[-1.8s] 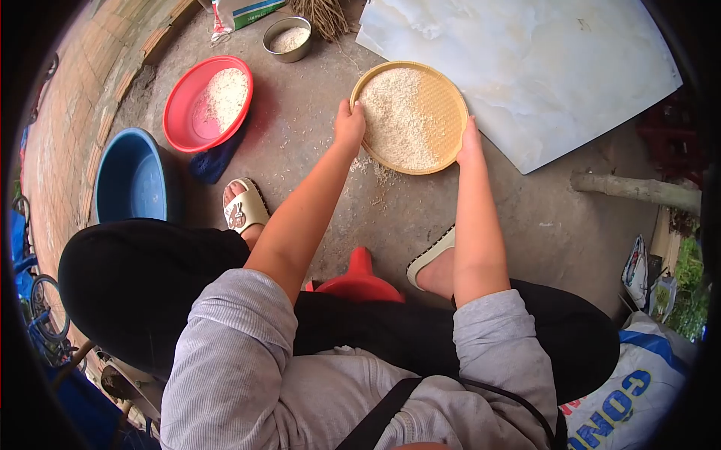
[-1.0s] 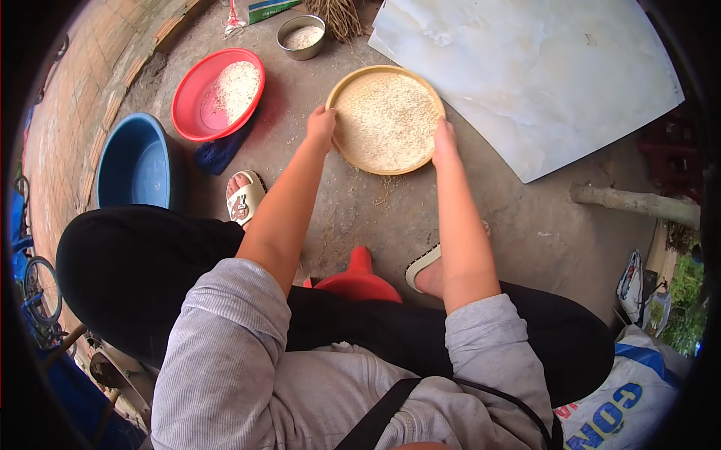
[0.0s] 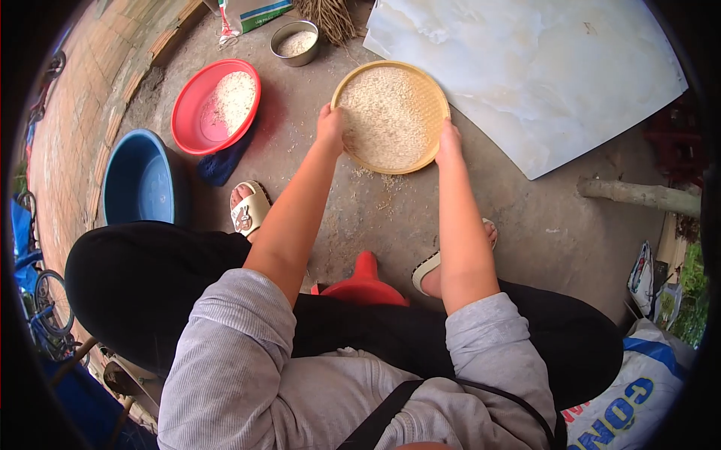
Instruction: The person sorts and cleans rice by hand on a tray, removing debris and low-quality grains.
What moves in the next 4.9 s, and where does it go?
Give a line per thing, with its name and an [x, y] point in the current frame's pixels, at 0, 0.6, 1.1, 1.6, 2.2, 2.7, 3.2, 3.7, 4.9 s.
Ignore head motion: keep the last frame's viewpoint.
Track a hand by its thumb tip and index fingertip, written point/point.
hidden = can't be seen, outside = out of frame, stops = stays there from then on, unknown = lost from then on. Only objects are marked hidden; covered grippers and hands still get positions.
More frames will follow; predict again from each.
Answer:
round yellow rice sieve tray: [390, 117] [383, 127] stops
small steel bowl: [295, 43] [295, 43] [295, 43] [295, 43] [295, 43] [295, 43] [295, 43] [295, 41] [233, 71]
left hand: [341, 107]/[341, 101] [329, 125]/[328, 121] [348, 112]/[355, 103] [376, 129]/[386, 122] [378, 114]/[391, 123] [389, 104]/[395, 118] [367, 85]/[366, 85] [302, 49]/[288, 60] [233, 88]/[199, 89]
right hand: [447, 115]/[436, 117] [433, 135]/[437, 133] [427, 128]/[427, 122] [405, 135]/[402, 126] [394, 125]/[380, 124] [396, 116]/[383, 114] [395, 124]/[382, 124] stops

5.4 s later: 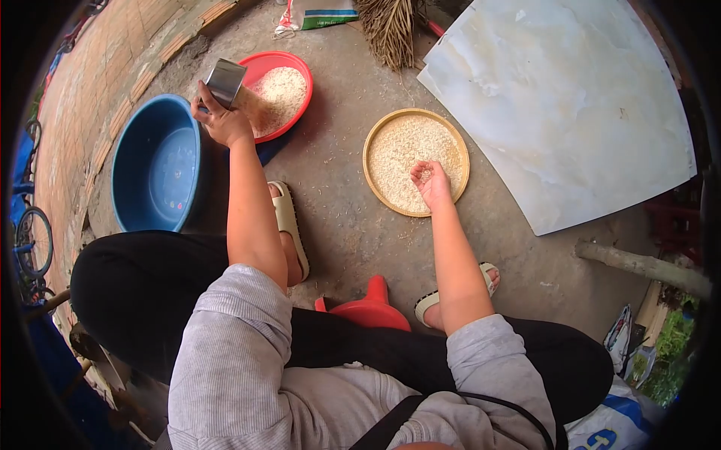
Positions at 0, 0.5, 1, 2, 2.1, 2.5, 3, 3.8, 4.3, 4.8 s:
small steel bowl: [224, 82] [240, 64] [419, 132] [414, 122] [418, 118] [418, 109] [341, 111] stops
left hand: [229, 101]/[201, 82] [235, 86]/[211, 64] [406, 135]/[405, 136] [395, 124]/[393, 98] [392, 124]/[400, 89] [388, 114]/[402, 88] [326, 122]/[326, 130] [433, 168]/[433, 165] [433, 168]/[431, 164] [390, 105]/[392, 110]
right hand: [430, 160]/[421, 164] [430, 159]/[421, 163] [435, 122]/[431, 119] [445, 164]/[445, 153] [439, 167]/[442, 156] [442, 165]/[444, 156] [438, 169]/[439, 167] [446, 164]/[445, 164] stops

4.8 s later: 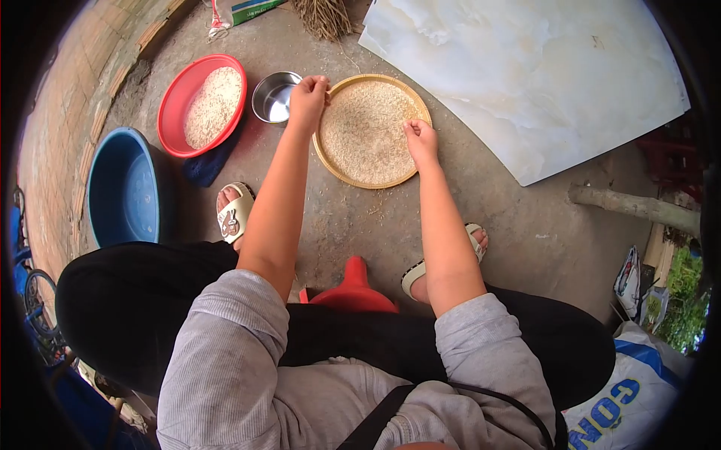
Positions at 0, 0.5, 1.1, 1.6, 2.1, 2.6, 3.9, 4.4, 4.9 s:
left hand: [326, 78]/[330, 82] [296, 70]/[306, 70] [299, 80]/[312, 80] [320, 86]/[323, 80] [382, 135]/[384, 130] [370, 128]/[367, 124] [369, 103]/[380, 98] [368, 100]/[375, 98] [376, 109]/[380, 103]
right hand: [404, 125]/[404, 125] [396, 115]/[397, 114] [382, 102]/[378, 96] [401, 138]/[401, 134] [397, 138]/[400, 135] [397, 134]/[400, 134] [406, 105]/[396, 103] [397, 122]/[387, 120] [391, 109]/[381, 107]

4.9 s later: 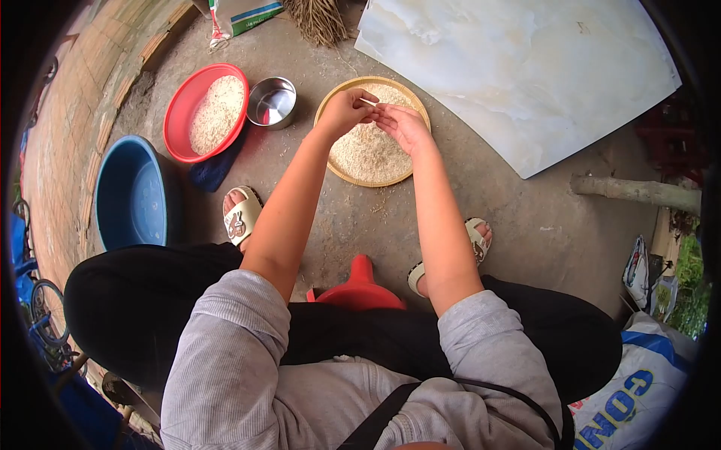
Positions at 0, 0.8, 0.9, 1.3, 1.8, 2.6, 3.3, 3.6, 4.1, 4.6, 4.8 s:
left hand: [374, 108]/[377, 102] [267, 90]/[271, 81] [252, 88]/[253, 81] [355, 109]/[357, 103] [369, 137]/[377, 128] [368, 136]/[377, 127] [380, 98]/[388, 103] [405, 124]/[405, 120] [404, 123]/[402, 121] [372, 88]/[378, 89] [372, 90]/[378, 91]
right hand: [388, 108]/[379, 107] [389, 126]/[381, 128] [389, 126]/[382, 128] [405, 116]/[402, 114] [400, 125]/[401, 124] [414, 114]/[417, 114] [418, 117]/[414, 114] [422, 118]/[421, 115] [425, 117]/[424, 115] [423, 117]/[421, 116] [420, 122]/[418, 121]

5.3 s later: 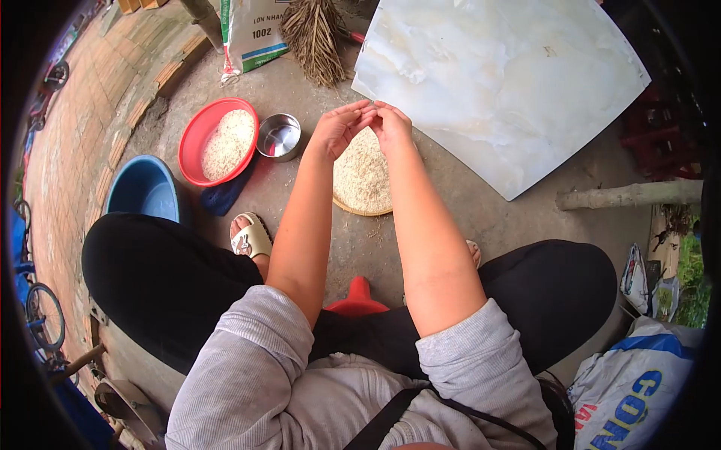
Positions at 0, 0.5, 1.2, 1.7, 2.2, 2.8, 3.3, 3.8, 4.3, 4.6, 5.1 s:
left hand: [358, 109]/[366, 101] [367, 115]/[371, 107] [364, 110]/[379, 105] [374, 146]/[373, 143] [377, 157]/[375, 155] [348, 139]/[350, 142] [350, 138]/[362, 136] [337, 135]/[347, 130] [342, 133]/[351, 129] [328, 124]/[335, 119] [275, 127]/[280, 128]
right hand: [377, 109]/[375, 101] [370, 137]/[360, 136] [370, 135]/[360, 134] [398, 128]/[372, 125] [400, 129]/[370, 139] [400, 134]/[370, 136] [370, 137]/[357, 129] [349, 141]/[343, 127] [356, 139]/[344, 122] [380, 129]/[373, 112] [391, 144]/[379, 131]

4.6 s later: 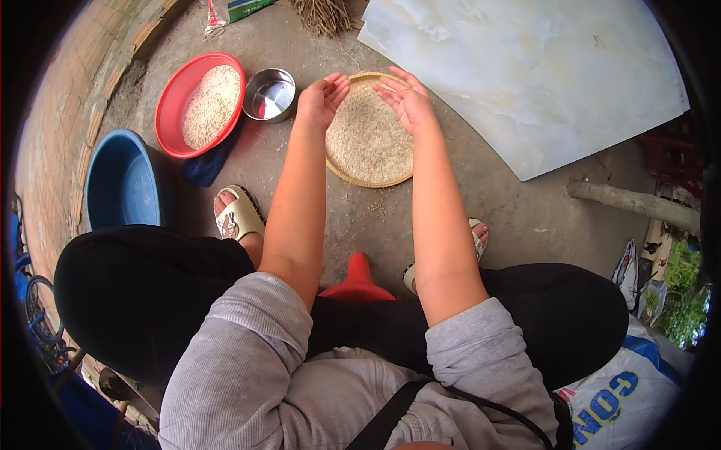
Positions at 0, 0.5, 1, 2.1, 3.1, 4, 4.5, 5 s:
left hand: [329, 81]/[338, 75] [265, 85]/[270, 84] [382, 126]/[383, 121] [377, 114]/[386, 107] [379, 111]/[379, 111] [374, 118]/[369, 111] [378, 115]/[374, 110] [391, 118]/[395, 110]
right hand: [393, 92]/[385, 70] [404, 109]/[390, 93] [409, 136]/[402, 119] [395, 124]/[386, 116] [381, 117]/[379, 115] [378, 125]/[379, 125] [390, 127]/[388, 124] [399, 124]/[391, 119]

